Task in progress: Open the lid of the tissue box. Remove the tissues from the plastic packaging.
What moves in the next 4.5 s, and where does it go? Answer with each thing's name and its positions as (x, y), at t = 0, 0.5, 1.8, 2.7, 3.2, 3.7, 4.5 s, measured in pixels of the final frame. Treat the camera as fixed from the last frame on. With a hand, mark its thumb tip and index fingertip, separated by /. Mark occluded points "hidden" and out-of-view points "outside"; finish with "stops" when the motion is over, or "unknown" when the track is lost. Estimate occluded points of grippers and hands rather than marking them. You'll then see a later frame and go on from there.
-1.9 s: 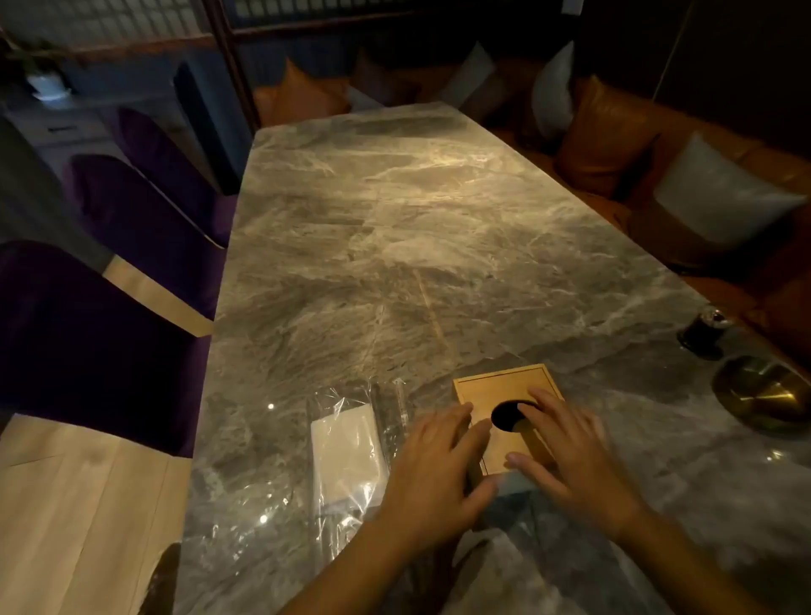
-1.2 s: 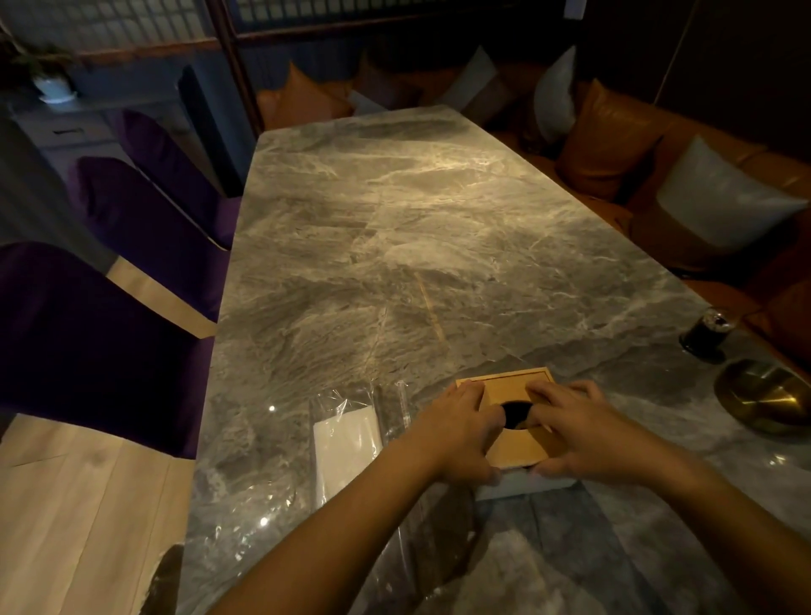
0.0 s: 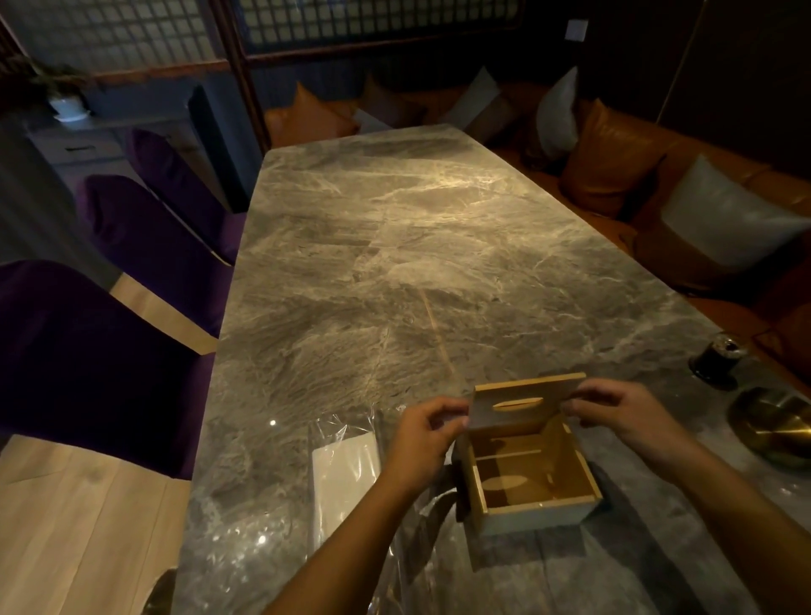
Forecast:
stack of white tissues: (346, 484) (346, 484) (346, 484) (312, 485) (265, 507) (270, 529) (267, 533)
clear plastic bag: (359, 505) (359, 505) (359, 505) (359, 527) (324, 544) (313, 552) (318, 548)
left hand: (466, 417)/(480, 404) (458, 396)/(472, 404) (377, 503)/(362, 464) (333, 504)/(318, 498) (236, 521)/(234, 532) (254, 519)/(239, 496) (302, 500)/(293, 469)
right hand: (565, 407)/(555, 398) (541, 377)/(538, 384) (374, 520)/(376, 470) (410, 536)/(401, 507) (406, 530)/(399, 506) (379, 537)/(379, 519) (332, 531)/(337, 492)

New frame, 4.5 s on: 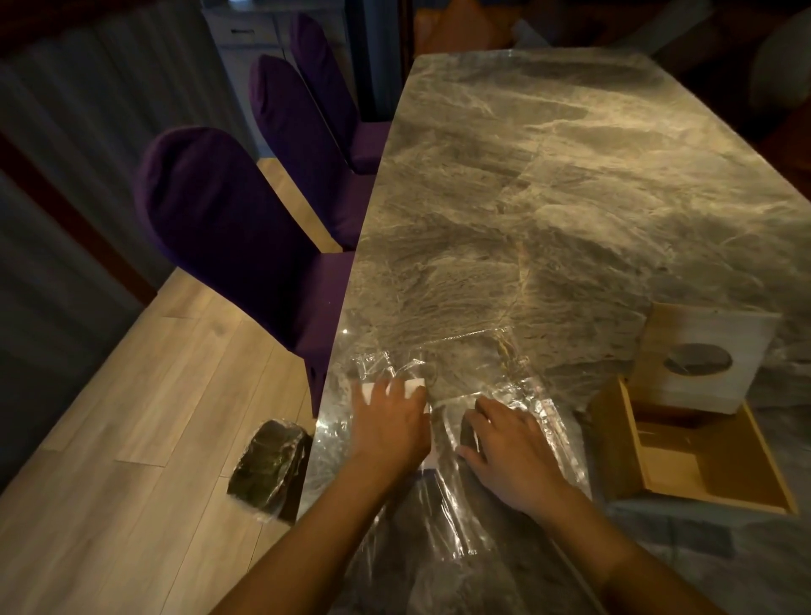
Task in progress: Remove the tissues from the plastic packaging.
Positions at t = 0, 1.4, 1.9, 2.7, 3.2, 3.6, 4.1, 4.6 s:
stack of white tissues: (397, 421) (377, 456) (424, 492) (453, 496) (445, 497) (438, 514) (436, 498) (441, 488)
left hand: (435, 404)/(426, 375) (396, 481)/(397, 480) (438, 461)/(436, 422) (478, 500)/(442, 437) (411, 479)/(401, 446) (401, 512)/(347, 457) (373, 477)/(371, 489) (370, 494)/(379, 507)
right hand: (455, 441)/(460, 409) (468, 387)/(483, 368) (473, 433)/(483, 416) (500, 428)/(503, 403) (530, 484)/(560, 467) (546, 487)/(560, 511) (547, 490)/(555, 514) (544, 508)/(543, 518)

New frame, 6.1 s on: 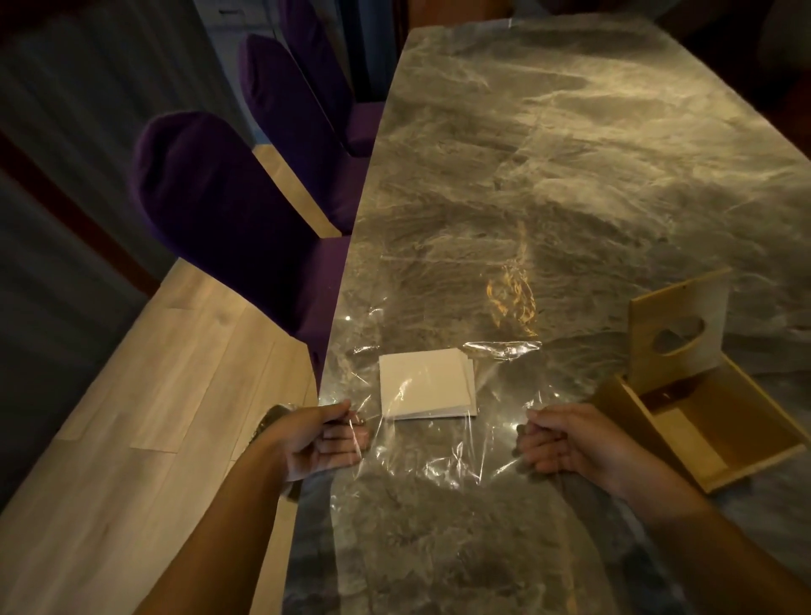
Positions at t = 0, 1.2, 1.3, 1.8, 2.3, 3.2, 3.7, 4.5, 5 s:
stack of white tissues: (427, 384) (417, 339) (419, 343) (419, 359) (420, 343) (426, 356) (425, 356) (438, 384) (443, 411)
clear plastic bag: (437, 412) (436, 371) (436, 389) (436, 412) (435, 378) (441, 427) (440, 435) stops
left hand: (351, 404)/(359, 422) (333, 345)/(359, 341) (336, 395)/(357, 391) (345, 401)/(354, 414) (341, 341)/(343, 349) (353, 419)/(352, 429) (455, 425)/(412, 387) (422, 422)/(388, 372) (391, 427)/(404, 365)
right hand: (522, 418)/(521, 430) (540, 334)/(548, 347) (535, 383)/(535, 385) (520, 405)/(515, 417) (532, 324)/(537, 340) (532, 424)/(542, 440) (496, 388)/(500, 374) (444, 497)/(448, 474) (484, 485)/(487, 482)

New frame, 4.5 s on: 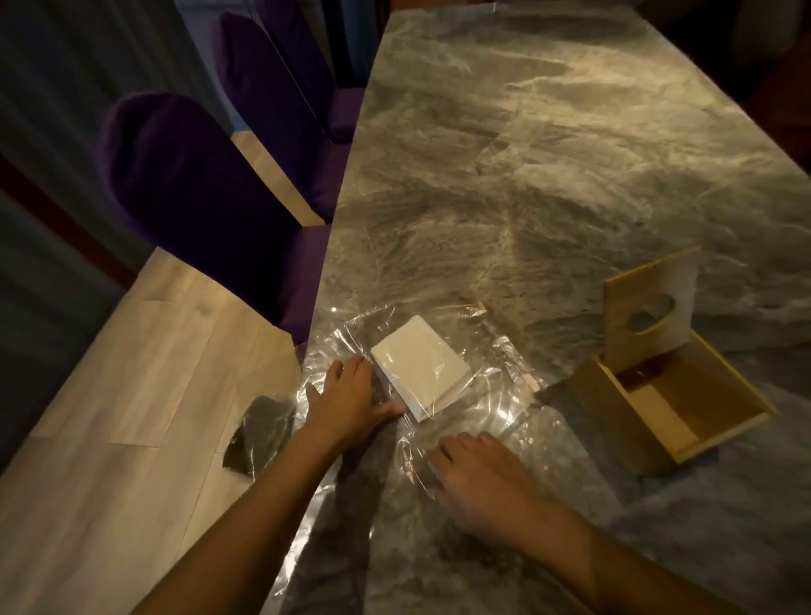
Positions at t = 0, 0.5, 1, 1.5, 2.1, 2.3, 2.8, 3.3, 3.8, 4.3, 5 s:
stack of white tissues: (421, 366) (426, 393) (426, 394) (426, 394) (428, 396) (428, 398) (513, 344) (525, 332) (555, 308) (524, 355) (518, 341)
clear plastic bag: (424, 418) (422, 418) (420, 418) (410, 416) (408, 413) (408, 414) (422, 411) (453, 425) (458, 404) (461, 392) (461, 392)
left hand: (405, 404)/(371, 356) (375, 410)/(387, 349) (405, 382)/(394, 343) (389, 384)/(388, 344) (392, 386)/(387, 346) (391, 385)/(388, 346) (438, 382)/(421, 347) (466, 368)/(422, 346) (435, 333)/(435, 343) (508, 332)/(518, 316) (487, 321)/(492, 314)
right hand: (426, 476)/(431, 454) (466, 463)/(469, 460) (483, 426)/(466, 417) (477, 370)/(496, 368) (429, 372)/(451, 364) (437, 376)/(447, 367) (508, 322)/(514, 316) (524, 305)/(534, 296) (554, 286)/(561, 275) (497, 337)/(500, 316) (563, 331)/(563, 318)

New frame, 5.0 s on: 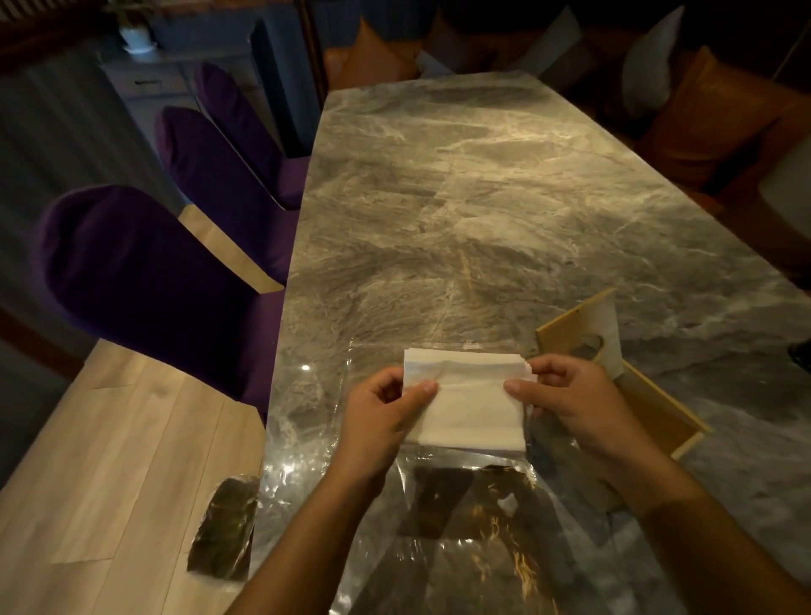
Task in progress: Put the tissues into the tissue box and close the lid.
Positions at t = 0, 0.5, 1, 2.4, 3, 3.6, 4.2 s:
stack of white tissues: (465, 399) (619, 427) (647, 435) (617, 430) (618, 431) (618, 432) (630, 424)
left hand: (434, 384)/(437, 376) (571, 416)/(573, 409) (588, 407)/(587, 420) (563, 415)/(547, 402) (604, 429)/(604, 426) (577, 451)/(567, 440) (571, 453)/(564, 444)
right hand: (506, 382)/(505, 369) (628, 382)/(631, 386) (653, 411)/(669, 423) (615, 413)/(614, 418) (606, 430)/(620, 435) (613, 447)/(587, 452) (611, 439)/(600, 441)

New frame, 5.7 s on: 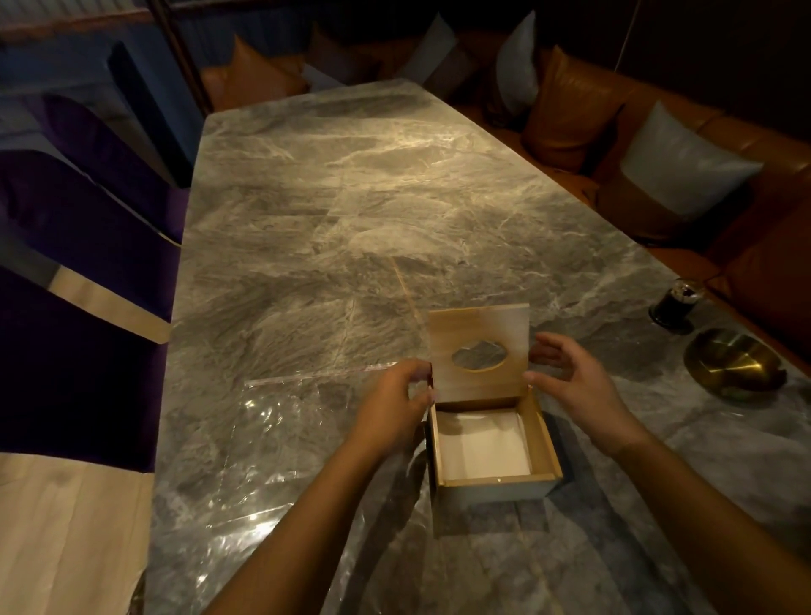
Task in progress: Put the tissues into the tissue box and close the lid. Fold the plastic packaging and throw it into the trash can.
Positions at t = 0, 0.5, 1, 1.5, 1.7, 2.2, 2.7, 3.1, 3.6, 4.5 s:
wooden tissue box with hinged lid: (489, 421) (493, 425) (493, 433) (495, 436) (493, 436) (466, 456) (449, 461) stops
clear plastic bag: (310, 482) (310, 482) (310, 482) (310, 482) (310, 482) (310, 482) (310, 482) (325, 517) (318, 526) (290, 520)
left hand: (438, 388)/(440, 365) (436, 391)/(443, 379) (440, 377)/(447, 373) (476, 450)/(462, 384) (474, 449)/(462, 385) (396, 422)/(383, 376) (297, 497)/(280, 456) (258, 504)/(261, 494) (261, 516)/(239, 537) (193, 518)/(204, 516)
right hand: (521, 373)/(524, 336) (521, 385)/(516, 371) (534, 380)/(516, 378) (501, 424)/(498, 368) (506, 423)/(497, 368) (441, 389)/(447, 366) (309, 510)/(307, 450) (362, 507)/(354, 501) (350, 490)/(394, 425) (348, 462)/(355, 470)

